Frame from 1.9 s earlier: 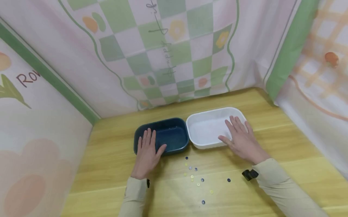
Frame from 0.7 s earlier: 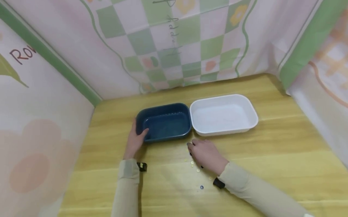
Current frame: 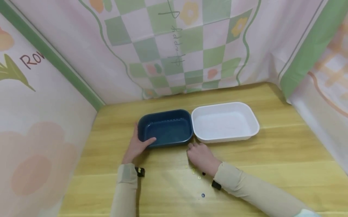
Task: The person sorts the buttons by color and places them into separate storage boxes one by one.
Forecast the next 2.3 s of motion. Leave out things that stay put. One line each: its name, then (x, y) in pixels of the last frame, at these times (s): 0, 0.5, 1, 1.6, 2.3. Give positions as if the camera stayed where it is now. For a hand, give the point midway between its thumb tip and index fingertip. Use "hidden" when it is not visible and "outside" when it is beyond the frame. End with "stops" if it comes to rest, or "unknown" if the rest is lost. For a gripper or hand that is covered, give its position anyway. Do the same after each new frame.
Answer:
dark blue button: hidden hidden (183, 156) (185, 118) (181, 133)
right hand: (200, 154) (200, 154) (193, 154) (192, 120) (198, 113)

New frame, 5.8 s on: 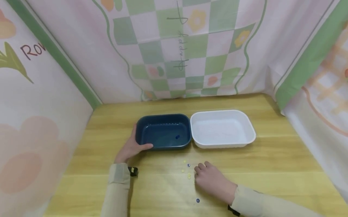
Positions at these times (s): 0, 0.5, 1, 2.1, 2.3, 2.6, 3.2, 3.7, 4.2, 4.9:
dark blue button: hidden (189, 155) (191, 125) (183, 121) (183, 122) (184, 132) stops
dark blue button: (189, 165) (189, 165) (189, 165) (189, 165) (189, 165) (189, 165) (187, 148) (186, 135) (187, 128) (178, 130)
right hand: (207, 177) (198, 157) (198, 124) (191, 117) (192, 118) (194, 150) (198, 165) (192, 137) (194, 128) (215, 157)

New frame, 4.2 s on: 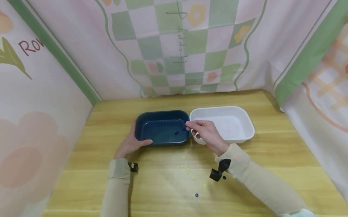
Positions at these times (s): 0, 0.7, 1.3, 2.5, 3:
dark blue button: (186, 124) (177, 127) stops
dark blue button: (225, 177) (225, 177) hidden (193, 120) (174, 122)
right hand: (193, 124) (215, 153) (231, 176) (200, 124) (192, 115)

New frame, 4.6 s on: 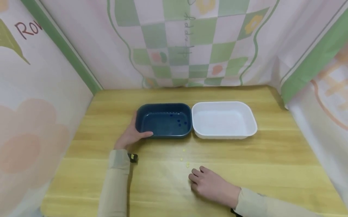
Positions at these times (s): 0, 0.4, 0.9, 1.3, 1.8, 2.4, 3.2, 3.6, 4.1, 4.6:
dark blue button: hidden hidden hidden (186, 139) (185, 112) (183, 118) (181, 132) stops
right hand: (202, 184) (200, 188) (200, 187) (195, 143) (194, 114) (190, 118) (197, 157) (194, 155) stops

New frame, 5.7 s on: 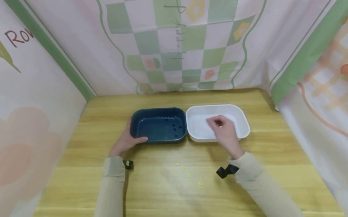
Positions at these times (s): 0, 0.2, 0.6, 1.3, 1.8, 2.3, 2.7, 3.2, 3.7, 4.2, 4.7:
yellow button: (183, 171) hidden hidden hidden hidden (191, 140) (219, 116) (220, 124) (222, 132) stops
right hand: (212, 122) (192, 160) (193, 168) (193, 169) (192, 168) (199, 142) (225, 119) (204, 137) (186, 168) stops

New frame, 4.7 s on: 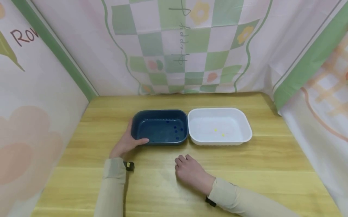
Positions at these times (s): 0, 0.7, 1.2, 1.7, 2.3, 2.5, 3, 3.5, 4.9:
yellow button: hidden (180, 147) (212, 120) (225, 126) (239, 132) stops
right hand: (188, 169) (189, 149) (220, 123) unknown

